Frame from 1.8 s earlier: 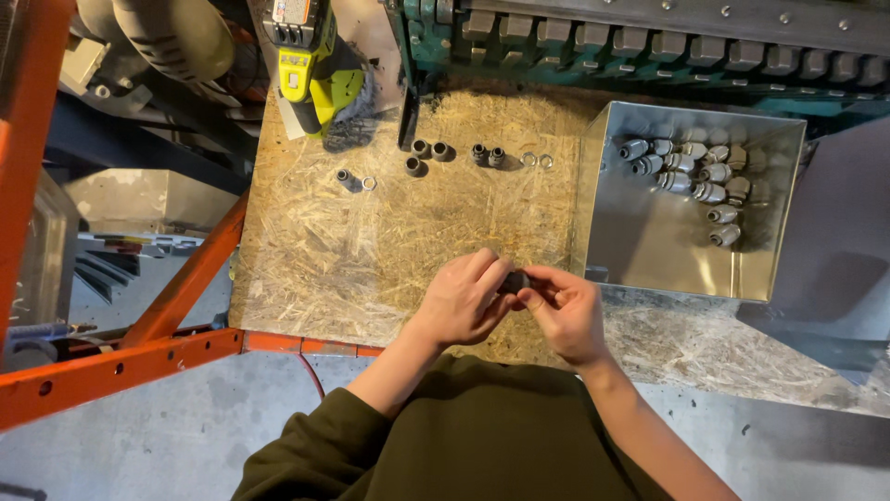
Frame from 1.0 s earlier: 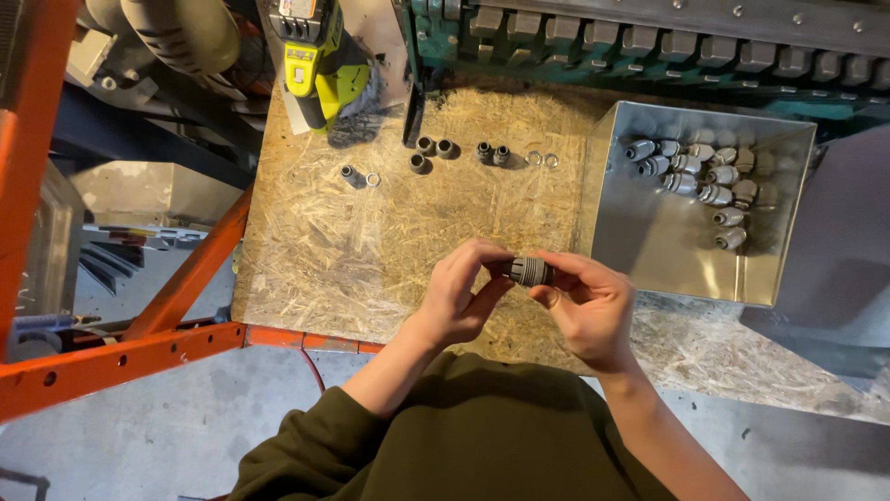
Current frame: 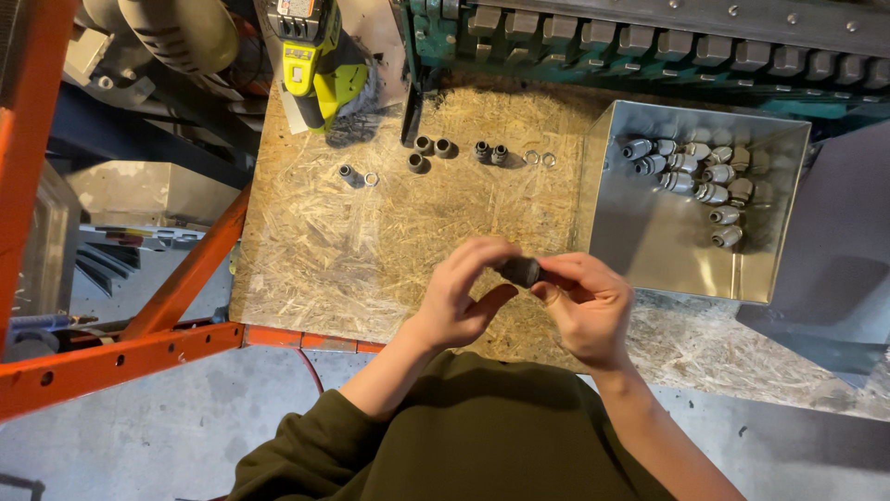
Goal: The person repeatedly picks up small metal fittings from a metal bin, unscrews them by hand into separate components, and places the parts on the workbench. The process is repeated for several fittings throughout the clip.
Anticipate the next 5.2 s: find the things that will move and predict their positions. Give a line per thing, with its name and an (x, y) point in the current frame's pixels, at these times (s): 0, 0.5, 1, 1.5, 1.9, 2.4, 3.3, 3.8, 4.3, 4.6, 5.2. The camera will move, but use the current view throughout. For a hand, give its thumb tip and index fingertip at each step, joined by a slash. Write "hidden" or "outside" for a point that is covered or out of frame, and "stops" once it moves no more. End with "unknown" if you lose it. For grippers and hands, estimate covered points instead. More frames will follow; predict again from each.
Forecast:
gray threaded fitting body: (520, 271) (521, 267) (511, 260) (511, 261) (509, 259) (508, 259) (512, 259) (510, 254) (505, 259) (503, 255) (495, 258)
thin metal locknut ring: (541, 272) (535, 268) (525, 263) (525, 263) (525, 260) (523, 259) (523, 254) (521, 243) (515, 248) (518, 245) (525, 206)
left hand: (518, 280)/(519, 255) (522, 276)/(523, 251) (510, 266)/(513, 242) (511, 266)/(513, 247) (509, 265)/(511, 246) (508, 260)/(511, 248) (512, 243)/(513, 255) (512, 231)/(513, 258) (508, 231)/(513, 256) (505, 229)/(510, 256) (499, 233)/(502, 259)
right hand: (530, 284)/(541, 263) (524, 272)/(534, 265) (519, 272)/(525, 253) (516, 273)/(523, 254) (513, 273)/(521, 251) (516, 266)/(524, 248) (516, 263)/(521, 250) (508, 265)/(522, 233) (510, 262)/(508, 241) (506, 262)/(510, 237) (516, 256)/(507, 258)

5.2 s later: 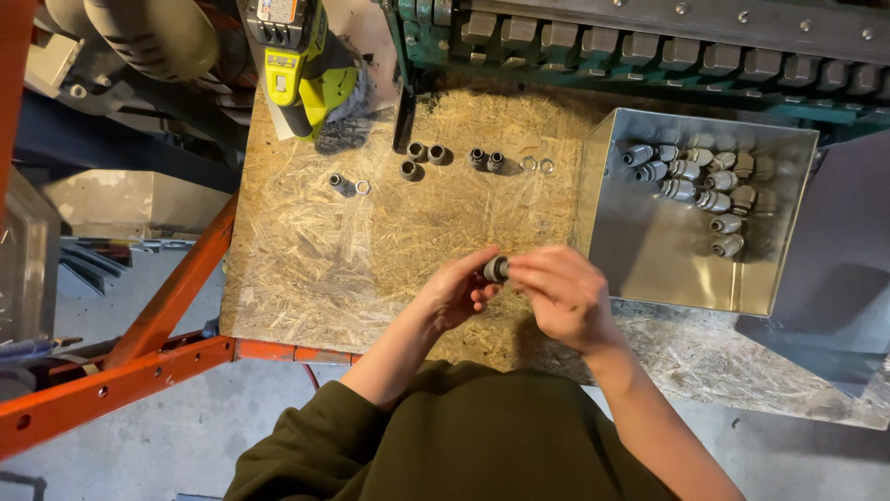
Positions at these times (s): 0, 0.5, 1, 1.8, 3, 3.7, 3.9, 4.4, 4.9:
gray threaded fitting body: (494, 270) (451, 248) (437, 243) (443, 240) (469, 190) (473, 183) stops
thin metal locknut ring: (525, 217) (528, 193) (525, 186) stops
left hand: (498, 245)/(501, 270) (467, 254)/(451, 243) (449, 256)/(433, 237) (453, 254)/(441, 232) (475, 205)/(462, 187) (481, 202)/(462, 180) (470, 216)/(448, 191) (416, 277)/(411, 280) (420, 286)/(415, 264)
right hand: (516, 274)/(506, 277) (520, 200)/(541, 182) (515, 197)/(536, 180) (524, 200)/(545, 181) (520, 246)/(525, 232) (523, 252)/(524, 239) (523, 252)/(524, 241) (522, 271)/(517, 270) (582, 285)/(580, 272)

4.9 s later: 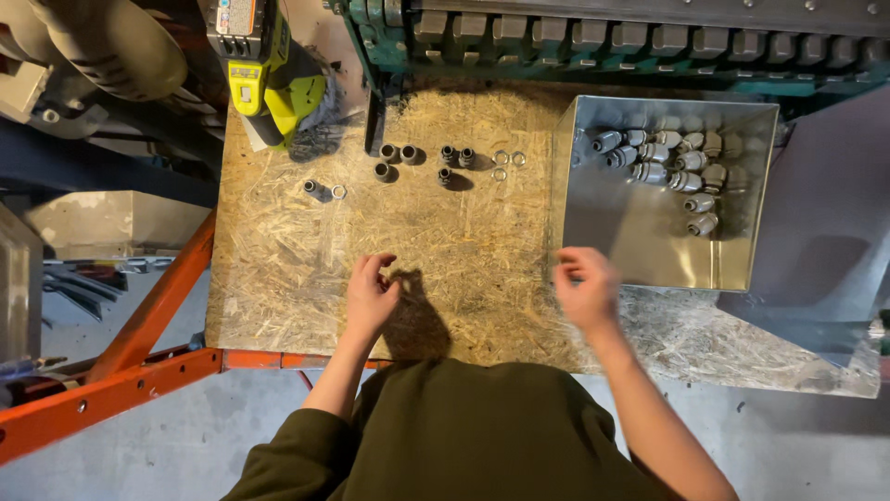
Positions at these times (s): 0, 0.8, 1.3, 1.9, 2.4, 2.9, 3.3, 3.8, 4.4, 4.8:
gray threaded fitting body: (704, 224) (697, 223) (666, 228) (489, 273) (484, 287) (485, 281) stops
left hand: (401, 281)/(394, 259) (390, 293)/(393, 275) (394, 291)/(396, 272) (492, 288)/(483, 249) (465, 269)/(472, 275) (471, 288)/(472, 259) (480, 297)/(474, 253) (476, 283)/(469, 263) (486, 300)/(475, 248) (487, 299)/(476, 252)
right hand: (558, 267)/(554, 255) (687, 231)/(714, 216) (644, 239)/(669, 217) (482, 284)/(495, 254) (486, 289)/(488, 269) (483, 292)/(489, 268) (482, 290)/(491, 267) (486, 288)/(492, 264) stops

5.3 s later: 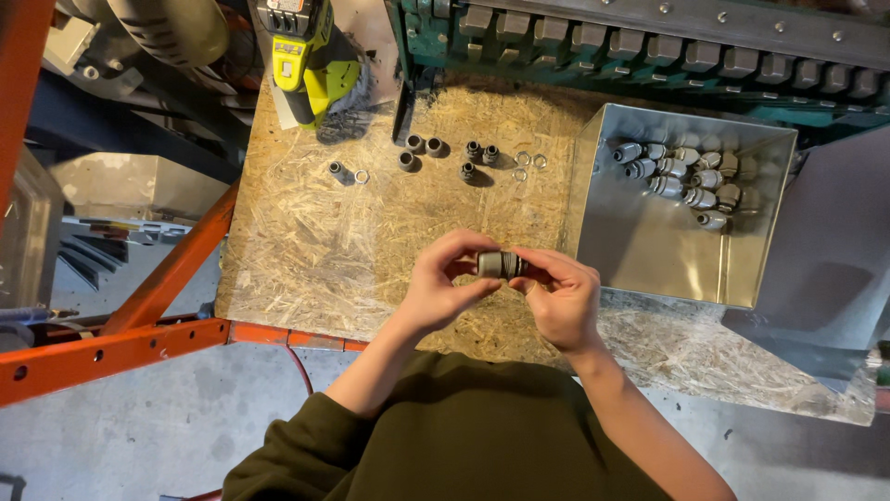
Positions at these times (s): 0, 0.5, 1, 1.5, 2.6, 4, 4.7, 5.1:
gray threaded fitting body: (509, 264) (512, 253) (523, 252) (501, 256) stops
gray domed cap nut: (488, 264) (431, 200) (430, 183) (429, 164) stops
thin metal locknut ring: (519, 264) (529, 255) (539, 249) (515, 251) (514, 264) stops
left hand: (503, 284)/(499, 243) (445, 208)/(432, 193) (430, 173)/(427, 157) (504, 272)/(504, 240) (500, 265)/(497, 251) stops
right hand: (502, 276)/(514, 254) (509, 266)/(523, 246) (518, 263)/(532, 242) (500, 267)/(510, 246) (508, 274)/(509, 255) stops

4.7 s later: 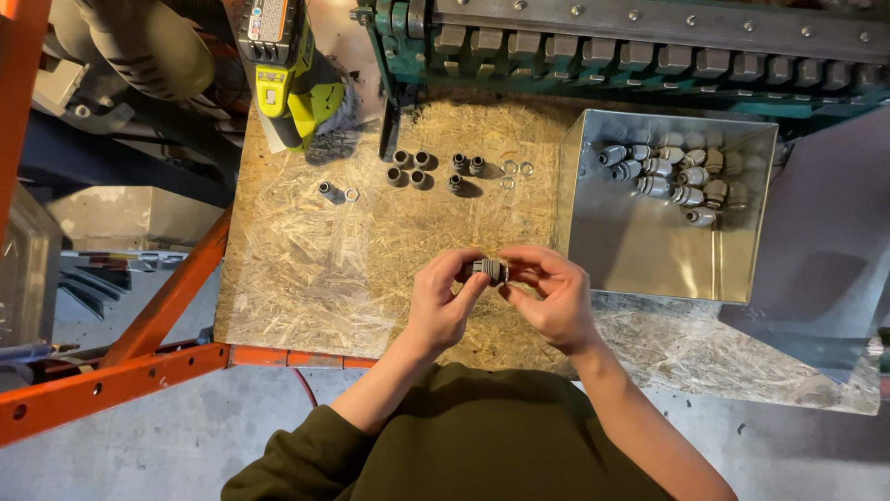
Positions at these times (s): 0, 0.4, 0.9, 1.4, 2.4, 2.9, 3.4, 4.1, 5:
gray threaded fitting body: (488, 271) (484, 267) (482, 266) (480, 265) (446, 261) (441, 257) (454, 251) (468, 242) (474, 190)
thin metal locknut ring: (505, 273) (501, 272) (500, 270) (499, 265) (523, 195) (524, 189) stops
left hand: (489, 272)/(486, 258) (487, 269)/(486, 256) (486, 267)/(483, 256) (479, 262)/(483, 258) (457, 271)/(441, 254) (452, 271)/(436, 253) (460, 266)/(448, 242) (460, 254)/(462, 232) (426, 274)/(429, 260)
right hand: (493, 289)/(500, 259) (495, 286)/(500, 264) (495, 281)/(498, 258) (489, 285)/(496, 252) (519, 201)/(525, 189) (521, 197)/(530, 177) (474, 269)/(475, 249) (467, 260)/(475, 235) (470, 207)/(485, 184)

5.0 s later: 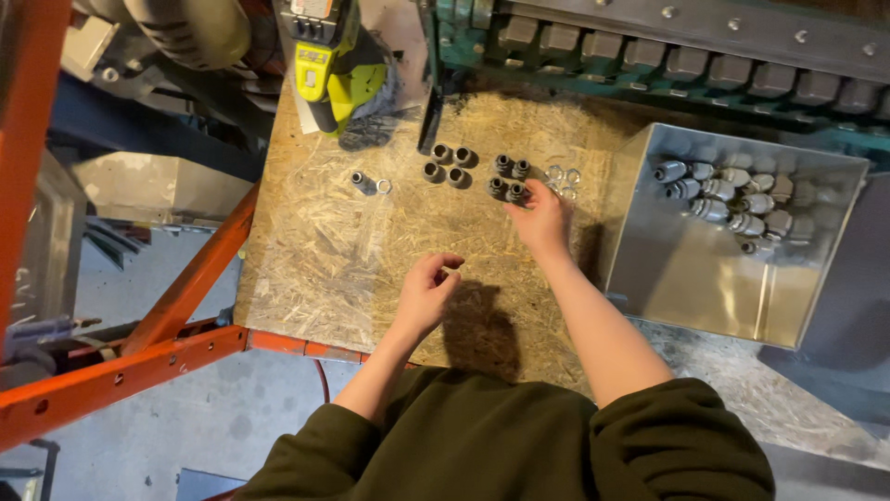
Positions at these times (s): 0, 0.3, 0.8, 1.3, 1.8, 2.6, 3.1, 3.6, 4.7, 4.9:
gray fitting with cap and locknut: (683, 188) (683, 188) (678, 191) (660, 228) (534, 292) (533, 305) (530, 305) (528, 304) (526, 295) (526, 293)
left hand: (456, 276)/(461, 262) (459, 278)/(464, 265) (473, 282)/(478, 271) (485, 283)/(489, 266) (532, 312)/(530, 271) (531, 317)/(528, 277) (522, 298)/(522, 291) (532, 322)/(525, 277) (527, 313)/(518, 270) (528, 301)/(515, 273)
right hand: (506, 207)/(526, 184) (636, 183)/(638, 173) (674, 210)/(683, 186) (633, 233)/(652, 217) (530, 304)/(545, 280) (529, 306)/(542, 285) (525, 308)/(538, 288) (525, 308)/(539, 288) (525, 301)/(540, 281) (524, 301)/(539, 281)

